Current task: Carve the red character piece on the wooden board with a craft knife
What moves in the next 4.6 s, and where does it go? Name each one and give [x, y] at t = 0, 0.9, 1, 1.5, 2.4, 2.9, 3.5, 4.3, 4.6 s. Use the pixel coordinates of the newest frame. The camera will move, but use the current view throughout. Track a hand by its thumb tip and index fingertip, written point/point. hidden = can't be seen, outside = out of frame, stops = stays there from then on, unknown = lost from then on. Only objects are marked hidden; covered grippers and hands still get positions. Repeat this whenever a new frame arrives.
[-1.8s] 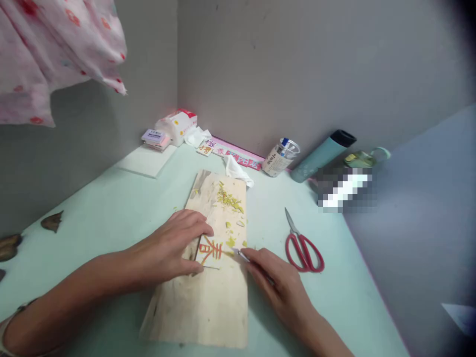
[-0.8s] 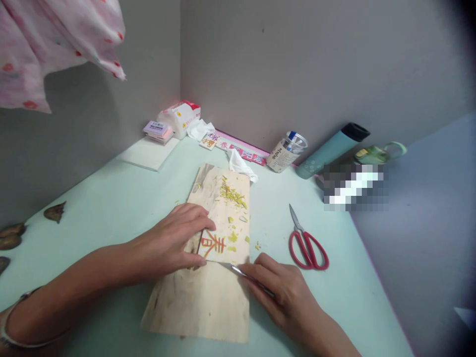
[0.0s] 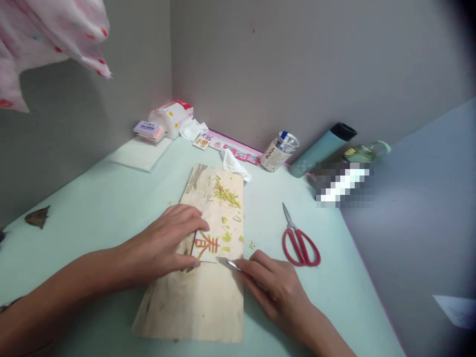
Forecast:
silver craft knife: [241, 270] [239, 273] [238, 272] [235, 269] [234, 266] [232, 268] [230, 268] [234, 264] [238, 263]
right hand: [245, 275]/[233, 268] [244, 277]/[233, 270] [242, 275]/[232, 269] [241, 272]/[232, 266] [241, 269]/[233, 264] [247, 275]/[233, 268] [246, 278]/[233, 263] [249, 273]/[236, 263] [252, 268]/[237, 260]

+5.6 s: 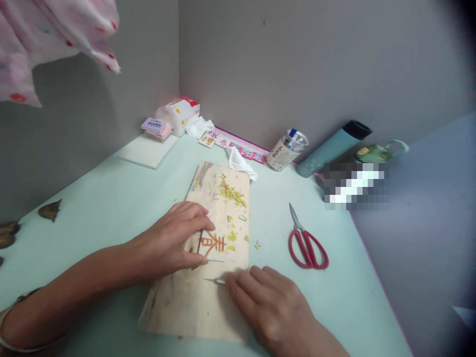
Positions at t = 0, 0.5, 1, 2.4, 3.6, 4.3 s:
silver craft knife: [225, 283] [243, 257] [244, 260] [239, 264] [236, 263] [361, 226]
right hand: [244, 289]/[231, 282] [257, 259]/[245, 258] [257, 261]/[245, 261] [254, 271]/[241, 268] [249, 271]/[238, 269] [339, 209]/[329, 208]

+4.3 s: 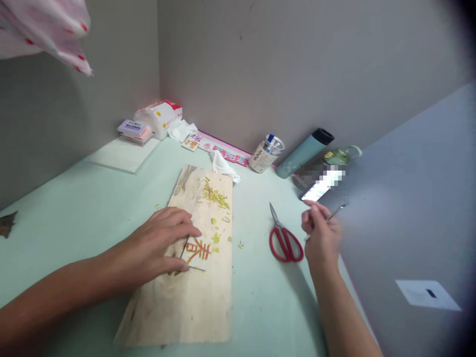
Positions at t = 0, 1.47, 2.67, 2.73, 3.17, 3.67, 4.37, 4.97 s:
silver craft knife: [326, 220] hidden hidden hidden [302, 197] [236, 251] [238, 257] [230, 256]

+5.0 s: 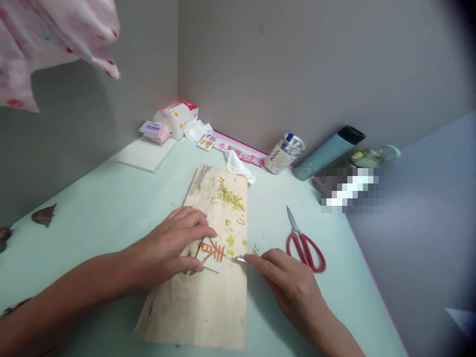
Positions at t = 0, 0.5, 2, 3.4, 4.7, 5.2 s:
silver craft knife: [245, 261] [243, 261] [242, 264] [244, 261] [241, 261] [252, 272]
right hand: [267, 265]/[246, 257] [265, 265]/[246, 257] [265, 275]/[245, 262] [252, 258]/[236, 258] [257, 262]/[242, 258] [258, 276]/[243, 264]

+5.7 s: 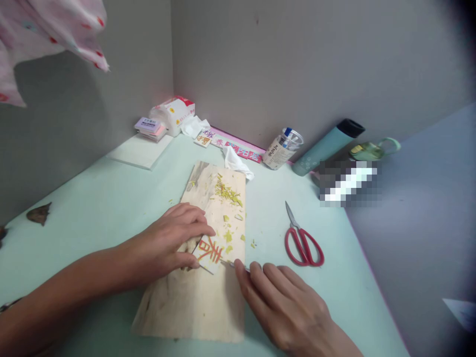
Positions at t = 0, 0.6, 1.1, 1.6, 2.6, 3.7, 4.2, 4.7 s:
silver craft knife: [248, 270] [243, 259] [243, 260] [239, 259] [242, 259] [238, 258] [239, 254] [251, 256]
left hand: [194, 258]/[215, 238] [195, 257]/[216, 238] [194, 254]/[216, 238] [197, 261]/[211, 240] [199, 263]/[209, 243] [201, 264]/[210, 245] [201, 264]/[210, 243] [196, 262]/[217, 226]
right hand: [254, 288]/[237, 266] [265, 271]/[245, 254] [260, 266]/[245, 254] [263, 275]/[242, 255] [257, 273]/[244, 254] [251, 272]/[240, 255] [252, 266]/[240, 249] [256, 266]/[247, 249]

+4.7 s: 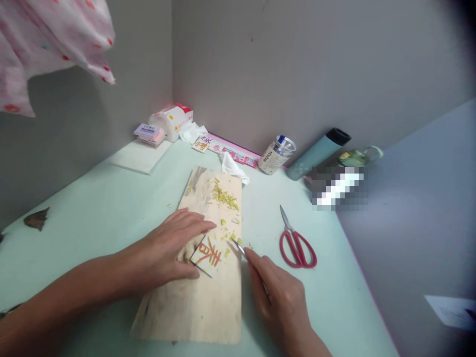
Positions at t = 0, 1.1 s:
white block with red character: [207, 255] [201, 235]
silver craft knife: [248, 258] [228, 287]
left hand: [194, 265]/[215, 230] [207, 247]/[203, 221]
right hand: [252, 268]/[244, 252] [269, 250]/[262, 242]

